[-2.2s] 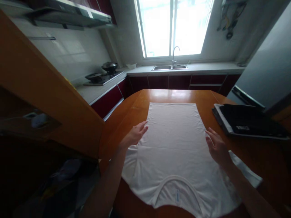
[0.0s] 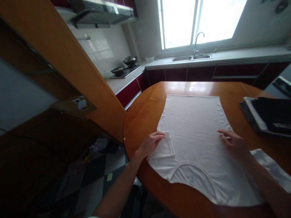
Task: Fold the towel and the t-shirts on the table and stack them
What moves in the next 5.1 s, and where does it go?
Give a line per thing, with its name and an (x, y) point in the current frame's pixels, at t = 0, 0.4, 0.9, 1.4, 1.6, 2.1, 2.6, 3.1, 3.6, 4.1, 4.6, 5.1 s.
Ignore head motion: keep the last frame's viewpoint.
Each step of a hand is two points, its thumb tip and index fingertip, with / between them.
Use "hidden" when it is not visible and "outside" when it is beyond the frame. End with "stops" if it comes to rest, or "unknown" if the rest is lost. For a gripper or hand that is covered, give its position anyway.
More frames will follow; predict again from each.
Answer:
left hand: (161, 138)/(165, 139) (167, 162)/(167, 158) (156, 140)/(161, 134) (160, 143)/(163, 136) (152, 136)/(157, 134) (150, 134)/(155, 136) (153, 137)/(156, 139) (159, 144)/(163, 141) (155, 139)/(159, 135) (158, 141)/(161, 134) stops
right hand: (221, 135)/(217, 132) (220, 135)/(217, 133) (195, 138)/(195, 137) (167, 134)/(168, 134) (165, 130)/(165, 131) (167, 142)/(163, 131) (166, 136)/(164, 129) (171, 139)/(168, 134) (162, 141)/(160, 132) (160, 143)/(163, 131) (163, 140)/(163, 131) (167, 140)/(164, 131)

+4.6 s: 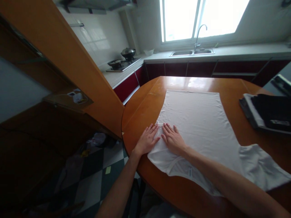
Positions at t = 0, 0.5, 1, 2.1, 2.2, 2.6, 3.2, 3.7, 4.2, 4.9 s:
white t-shirt: (192, 134) (192, 134) (191, 134) (191, 134) (192, 134) (191, 134) (191, 134) (191, 133) (190, 130) (187, 123)
left hand: (159, 137)/(160, 126) (158, 137)/(162, 128) (161, 144)/(164, 133) (161, 135)/(162, 125) (161, 136)/(162, 125) (158, 133)/(160, 123) (164, 141)/(168, 129) (172, 142)/(175, 130) (179, 139)/(184, 128) (217, 151)/(225, 147)
right hand: (162, 135)/(162, 126) (166, 135)/(163, 126) (166, 135)/(163, 126) (162, 136)/(163, 125) (163, 135)/(165, 125) (167, 134)/(165, 124) (171, 132)/(169, 116) (220, 144)/(224, 130) (286, 174)/(290, 167) (283, 171)/(281, 171)

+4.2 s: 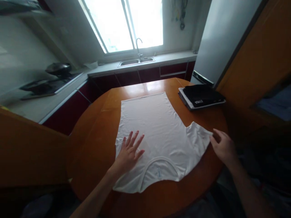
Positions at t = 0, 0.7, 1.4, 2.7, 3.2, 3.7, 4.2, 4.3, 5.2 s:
white t-shirt: (151, 134) (148, 129) (149, 127) (148, 130) (148, 131) (150, 135) (150, 135) (150, 133) (149, 132)
left hand: (143, 149)/(144, 136) (175, 142)/(179, 136) (172, 134)/(176, 130) (170, 144)/(178, 135) (174, 139)/(176, 131) (138, 131)/(139, 125) (141, 141)/(139, 133) (151, 142)/(152, 135) (170, 147)/(173, 145)
right hand: (211, 136)/(212, 129) (211, 134)/(210, 134) (195, 129)/(194, 125) (180, 126)/(182, 128) (182, 122)/(183, 126) (181, 125)/(177, 123) (178, 126)/(175, 120) (178, 122)/(176, 120) (175, 123)/(174, 124)

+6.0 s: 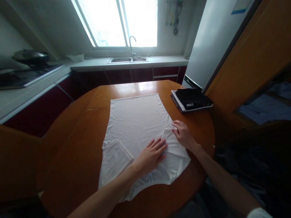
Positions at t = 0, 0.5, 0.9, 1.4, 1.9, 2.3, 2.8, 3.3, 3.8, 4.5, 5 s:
left hand: (164, 156)/(168, 146) (164, 155)/(169, 147) (165, 155)/(169, 144) (166, 156)/(168, 144) (166, 156)/(169, 144) (166, 156)/(169, 144) (166, 156)/(169, 144) (160, 144)/(164, 137) (152, 136)/(156, 134) (159, 142)/(161, 137) (164, 149)/(166, 144)
right hand: (172, 128)/(170, 123) (165, 129)/(164, 130) (177, 118)/(172, 116) (175, 133)/(174, 123) (177, 136)/(177, 126) (181, 133)/(179, 126) (180, 139)/(177, 128) (172, 137)/(171, 126) (164, 123)/(166, 123) (166, 130)/(166, 129) (166, 129)/(163, 127)

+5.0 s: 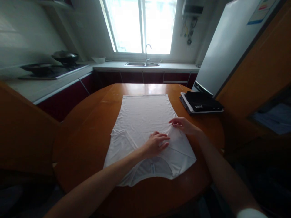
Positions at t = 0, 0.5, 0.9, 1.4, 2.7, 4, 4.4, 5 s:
left hand: (169, 144)/(172, 140) (169, 145)/(174, 141) (166, 142)/(170, 140) (169, 149)/(175, 145) (168, 148)/(172, 146) (131, 126)/(136, 121) (133, 145)/(132, 134) (134, 145)/(133, 133)
right hand: (172, 126)/(169, 124) (173, 125)/(169, 124) (172, 126)/(168, 124) (173, 126)/(176, 126) (183, 113)/(178, 120) (179, 121)/(172, 116) (164, 132)/(168, 123) (164, 132)/(167, 124)

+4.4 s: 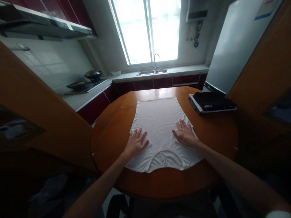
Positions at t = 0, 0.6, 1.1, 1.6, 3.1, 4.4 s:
left hand: (148, 141)/(146, 132) (148, 141)/(147, 132) (148, 141)/(147, 131) (147, 139)/(146, 131) (128, 171)/(133, 170) (130, 145)/(133, 143)
right hand: (174, 131)/(177, 123) (174, 131)/(177, 123) (174, 130)/(177, 123) (174, 130)/(176, 122) (205, 156)/(198, 157) (196, 136)/(192, 136)

